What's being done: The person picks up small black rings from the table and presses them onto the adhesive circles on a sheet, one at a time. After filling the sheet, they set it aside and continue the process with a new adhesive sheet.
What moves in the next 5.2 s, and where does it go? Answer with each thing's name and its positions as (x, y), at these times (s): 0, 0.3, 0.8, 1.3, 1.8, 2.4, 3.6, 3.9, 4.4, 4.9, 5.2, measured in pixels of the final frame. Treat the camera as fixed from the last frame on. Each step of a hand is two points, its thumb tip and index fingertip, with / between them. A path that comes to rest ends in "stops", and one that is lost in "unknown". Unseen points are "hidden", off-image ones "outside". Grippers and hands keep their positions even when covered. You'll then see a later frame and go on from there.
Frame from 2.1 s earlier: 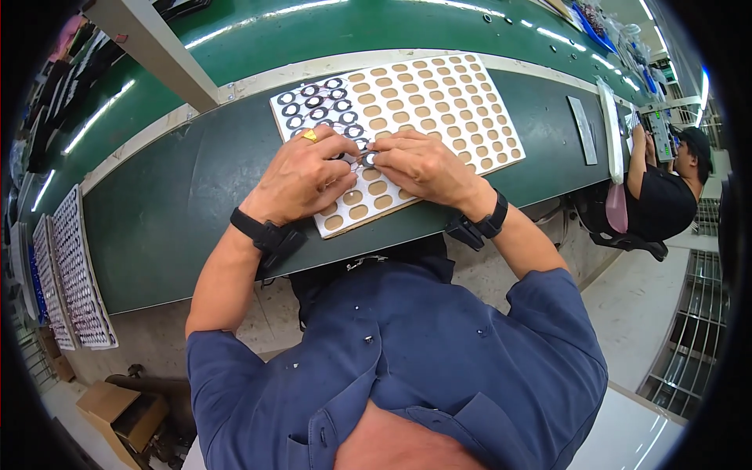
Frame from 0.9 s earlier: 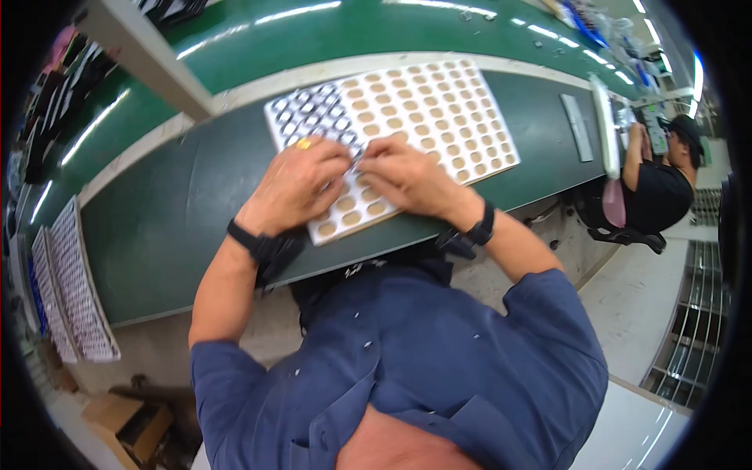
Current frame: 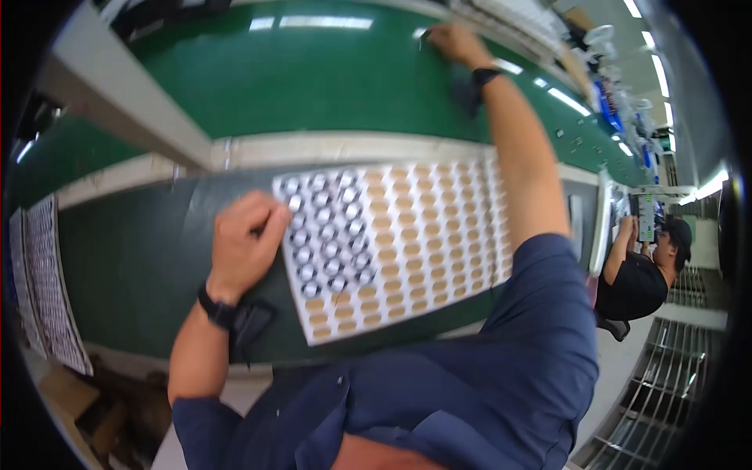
small black ring with white center: (425, 36) (424, 81) (406, 274) (382, 299) (364, 287) (370, 296) stops
small black ring with white center: hidden hidden hidden hidden hidden (477, 100) (392, 266) (388, 271) (339, 295) stops
left hand: (280, 213)/(275, 219) (288, 203)/(283, 207) (315, 228)/(306, 226) (314, 295)/(303, 290) (321, 302)/(314, 292) (316, 310)/(312, 300) (343, 294)/(335, 284) (333, 286)/(327, 280) (326, 275)/(316, 272) (328, 279)/(318, 276) (301, 260)/(292, 263)
right hand: (421, 35)/(419, 29) (445, 47)/(450, 47) (413, 264)/(416, 256) (386, 288)/(389, 277) (366, 274)/(367, 262) (447, 174)/(444, 161) (397, 267)/(394, 256) (400, 275)/(395, 265) (354, 294)/(348, 292) (349, 293)/(351, 287) (366, 290)/(362, 277)

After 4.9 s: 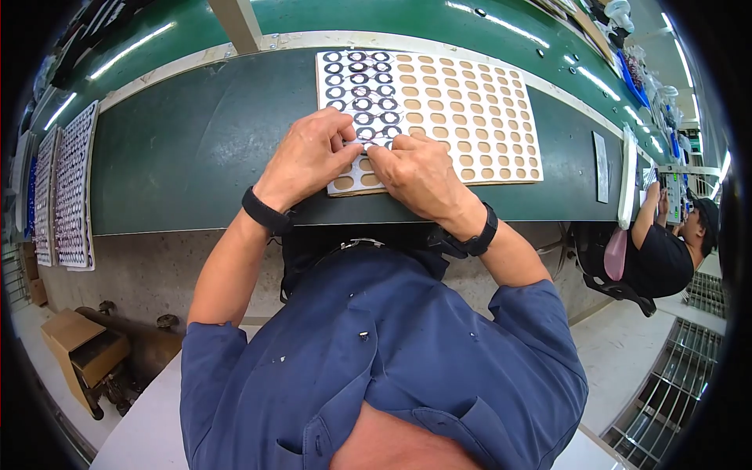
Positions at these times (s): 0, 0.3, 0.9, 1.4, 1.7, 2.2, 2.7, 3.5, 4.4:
small black ring with white center: (479, 12) (479, 12) (470, 14) (454, 28) (366, 145) (348, 181) (343, 161) (353, 150) (340, 144)
left hand: (355, 145)/(346, 142) (331, 118)/(322, 126) (297, 106)/(295, 122) (310, 104)/(304, 115) (369, 160)/(340, 167) (343, 192)/(324, 204) (335, 177)/(338, 170) (339, 166)/(334, 172) (332, 167)/(330, 177)
right hand: (375, 163)/(377, 157) (392, 159)/(389, 146) (467, 15)/(469, 16) (461, 31)/(455, 38) (383, 141)/(372, 144) (360, 179)/(353, 174) (385, 163)/(385, 152) (392, 163)/(393, 154) (384, 169)/(385, 161)

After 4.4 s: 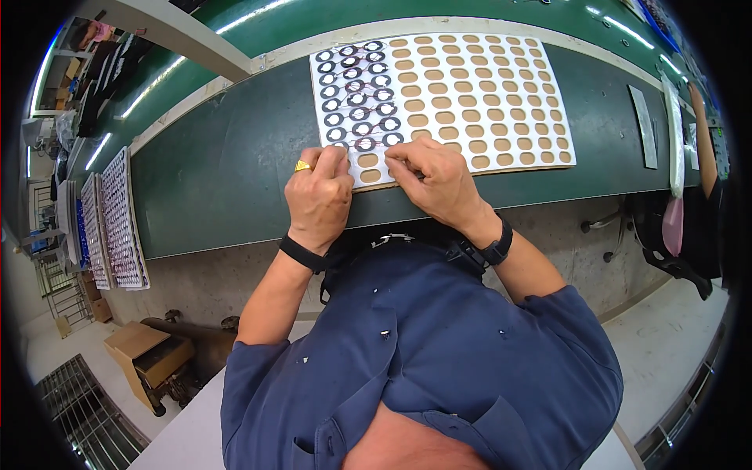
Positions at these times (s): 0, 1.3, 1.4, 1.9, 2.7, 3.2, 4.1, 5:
small black ring with white center: hidden outside outside (406, 178) (370, 157) stops
small black ring with white center: hidden hidden hidden outside outside outside (418, 86) (348, 167)
left hand: (343, 168)/(342, 178) (341, 177)/(334, 183) (341, 182)/(334, 190) (371, 206)/(356, 219) (367, 193)/(357, 196) (364, 196)/(359, 199) (352, 195)/(332, 216) (350, 182)/(350, 183)
right hand: (392, 163)/(392, 154) outside outside/(452, 1) (417, 179)/(412, 150) (383, 158)/(378, 148) (425, 112)/(404, 93) (424, 82)/(418, 87) (481, 114)/(479, 105)

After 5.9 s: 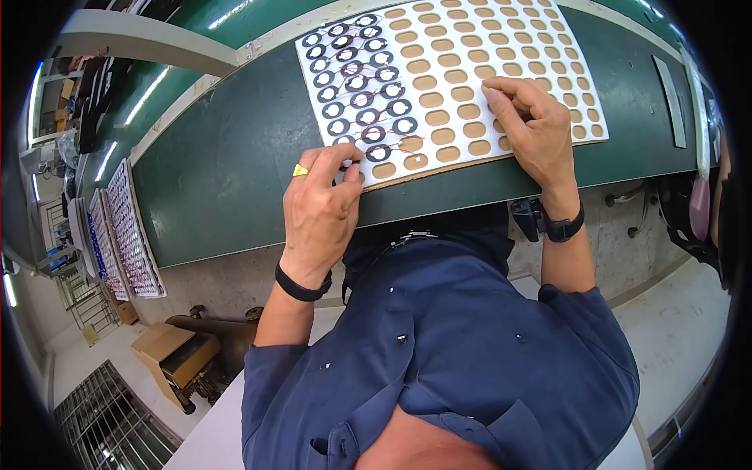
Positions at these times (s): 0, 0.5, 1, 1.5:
left hand: (356, 174)/(354, 187) (343, 190)/(341, 198) (353, 177)/(334, 197) (358, 170)/(342, 180)
right hand: (492, 95)/(489, 80) (494, 96)/(494, 89) outside outside

